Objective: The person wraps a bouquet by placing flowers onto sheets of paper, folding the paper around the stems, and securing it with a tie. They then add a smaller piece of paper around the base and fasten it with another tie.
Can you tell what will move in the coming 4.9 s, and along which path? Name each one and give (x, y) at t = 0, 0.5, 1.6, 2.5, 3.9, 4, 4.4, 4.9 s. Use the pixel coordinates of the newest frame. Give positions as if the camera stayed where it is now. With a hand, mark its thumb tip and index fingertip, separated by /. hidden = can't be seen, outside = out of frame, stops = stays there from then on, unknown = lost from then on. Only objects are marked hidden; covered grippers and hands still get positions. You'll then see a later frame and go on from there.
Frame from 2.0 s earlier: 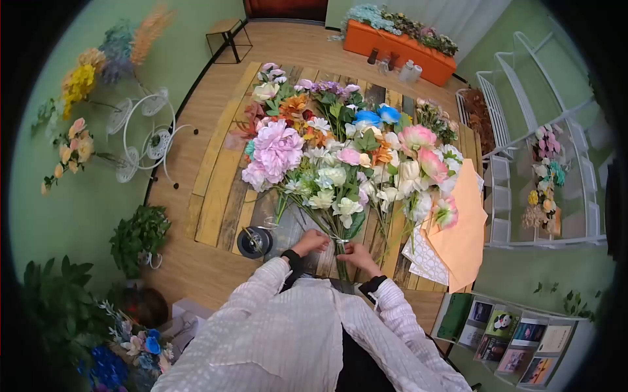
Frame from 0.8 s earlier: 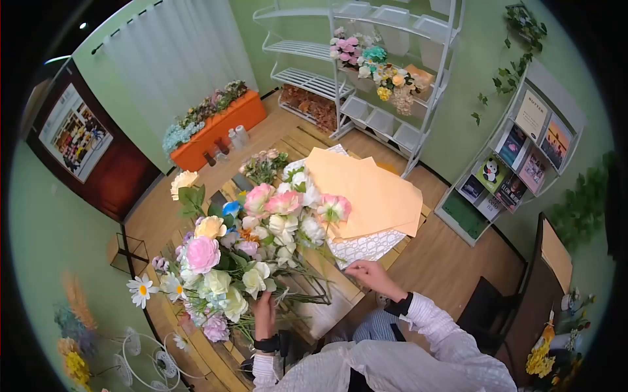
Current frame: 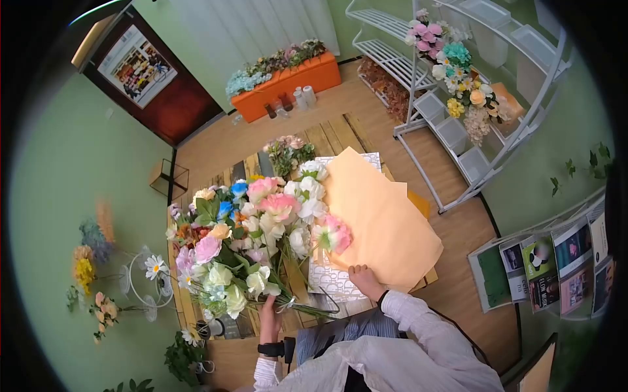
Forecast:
bouquet of white, blue and lilac flowers: (228, 269) (237, 260) (261, 235) (338, 210) (339, 207) (340, 204) (349, 199) (354, 209)
peach wrapping paper sheet: (381, 230) (381, 228) (379, 226) (368, 240) (362, 237) (359, 234) (362, 234) (361, 240)
left hand: (273, 294)/(273, 288) (279, 285)/(274, 278) (285, 255)/(290, 252) (348, 231)/(353, 231) (377, 273)/(357, 263) (380, 275)/(361, 259) (372, 275)/(358, 261) (370, 293)/(357, 280)
right hand: (357, 274)/(357, 272) (375, 281)/(372, 277) (415, 255)/(403, 234) (388, 285)/(382, 268) (378, 268)/(382, 267) (384, 265)/(382, 270) (379, 266)/(377, 269) (390, 249)/(386, 256)

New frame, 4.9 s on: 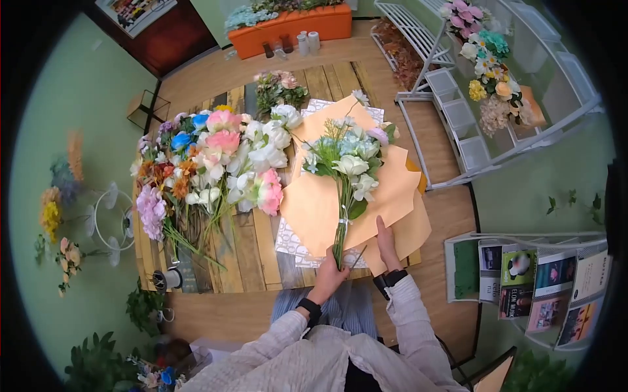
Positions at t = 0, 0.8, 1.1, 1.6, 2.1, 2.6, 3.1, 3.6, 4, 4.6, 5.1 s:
left hand: (348, 265)/(335, 247) (354, 254)/(344, 237) (322, 249)/(321, 256) (341, 245)/(335, 245) (331, 247)/(329, 244) (347, 253)/(340, 252) (353, 247)/(343, 246) (337, 236)/(343, 229) (341, 216)/(335, 208) (347, 216)/(350, 218) (340, 210)/(349, 217)
right hand: (377, 218)/(371, 224) (365, 245)/(374, 238) (375, 236)/(373, 239) (363, 240)/(373, 228) (340, 244)/(348, 226) (338, 246)/(341, 223) (332, 255)/(334, 237) (349, 236)/(352, 237) (350, 235)/(357, 234) (367, 229)/(370, 224) (365, 231)/(368, 215)

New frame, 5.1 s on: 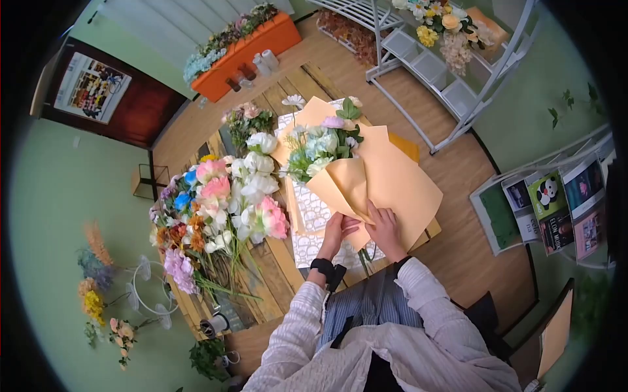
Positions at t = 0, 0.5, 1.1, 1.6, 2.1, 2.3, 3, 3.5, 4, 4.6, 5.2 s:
peach wrapping paper sheet: (343, 194) (341, 190) (340, 187) (343, 194) (342, 199) (344, 198) (345, 197) (343, 198) (342, 198) (339, 200) (334, 210)
left hand: (340, 211)/(351, 213) (344, 204)/(351, 213) (341, 203)/(349, 212) (302, 190)/(329, 201) (308, 187)/(304, 193) (309, 182)/(310, 187) (312, 184)/(311, 185) (304, 188)/(302, 191) (304, 182)/(311, 183) (300, 171)/(302, 174) (303, 246)/(297, 241)
right hand: (370, 222)/(366, 205) (354, 197)/(357, 194) (346, 214)/(342, 200) (367, 220)/(369, 206) (375, 227)/(368, 211) (376, 229)/(372, 209) (369, 233)/(372, 215) (365, 221)/(361, 226) (340, 267)/(355, 222) (375, 230)/(368, 225) (364, 238)/(371, 234)

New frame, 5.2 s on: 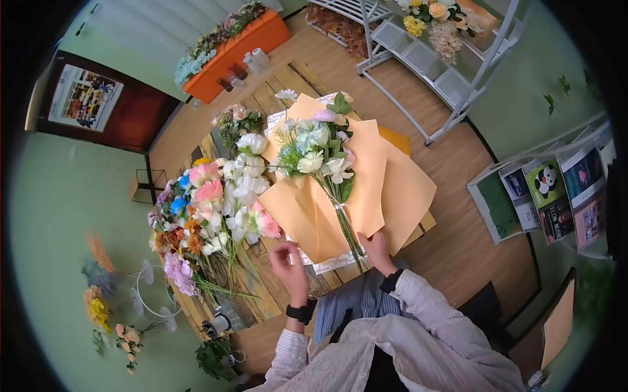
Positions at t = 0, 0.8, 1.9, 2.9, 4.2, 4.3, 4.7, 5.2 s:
left hand: (294, 246)/(287, 241) (355, 240)/(350, 237) (355, 239)/(342, 229) (347, 240)/(340, 230) (339, 234)/(336, 235) (332, 240)/(328, 242) (305, 252)/(301, 258) (347, 223)/(342, 229)
right hand: (357, 234)/(365, 230) (353, 238)/(355, 219) (331, 222)/(349, 220) (336, 181)/(341, 178) (350, 241)/(340, 230) (350, 241)/(341, 229) (340, 251)/(341, 230) (348, 242)/(347, 228)

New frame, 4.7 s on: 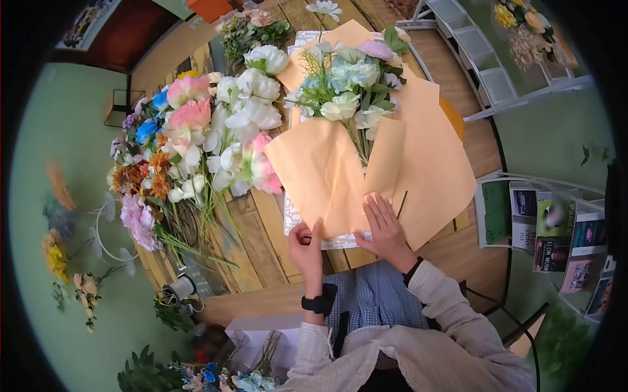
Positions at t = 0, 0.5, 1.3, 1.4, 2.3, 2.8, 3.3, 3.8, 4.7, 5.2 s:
peach wrapping paper sheet: (339, 176) (362, 167) (362, 170) (362, 170) (371, 172) (368, 171) (366, 175) (371, 176) (376, 178) (376, 171)
left hand: (315, 224)/(305, 228) (390, 202)/(380, 209) (367, 224)/(362, 222) (373, 227)/(367, 224) (373, 216)/(384, 216) (378, 213)/(386, 230) (372, 215)/(382, 231) (375, 217)/(387, 224) (385, 218)/(386, 219) (387, 224)/(386, 223)
right hand: (360, 231)/(369, 204) (372, 222)/(376, 204) (379, 214)/(379, 209) (377, 215)/(377, 204) (389, 211)/(396, 203) (387, 207)/(391, 205) (379, 212)/(378, 218) (389, 207)/(385, 208) (400, 204)/(415, 185) (388, 189)/(390, 179)

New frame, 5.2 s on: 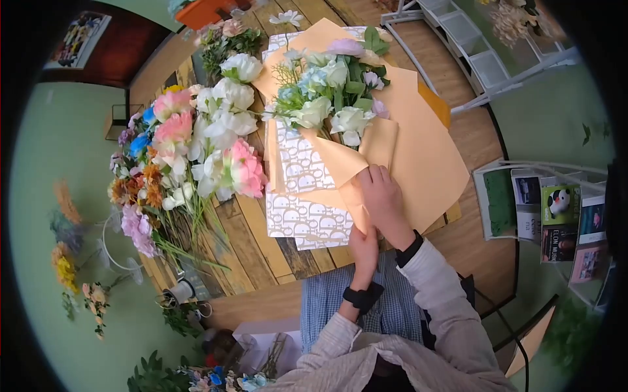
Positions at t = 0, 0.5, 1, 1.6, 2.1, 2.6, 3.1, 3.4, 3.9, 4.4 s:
bouquet of white, blue and lilac flowers: (332, 103) (332, 101) (332, 102) (320, 99) (320, 100) (316, 101) (324, 105) (331, 108) stops
peach wrapping paper sheet: (353, 167) (352, 169) (353, 170) (350, 173) (350, 174) (343, 177) (342, 183) (345, 188) (351, 184) (352, 185)
left hand: (370, 221)/(370, 220) (372, 217)/(368, 216) (372, 216)/(369, 213) (368, 220)/(373, 224) (367, 219)/(372, 221) (363, 223)/(364, 239) (358, 229)/(356, 240) (361, 226)/(363, 234) stops
right hand: (365, 184)/(365, 174) (341, 156)/(337, 150) (367, 183)/(374, 160) (400, 219)/(403, 203) (382, 209)/(382, 203) (364, 209)/(354, 208) (360, 211)/(358, 207) (370, 212)/(373, 206) (377, 209)/(375, 211) (369, 221)/(364, 216)

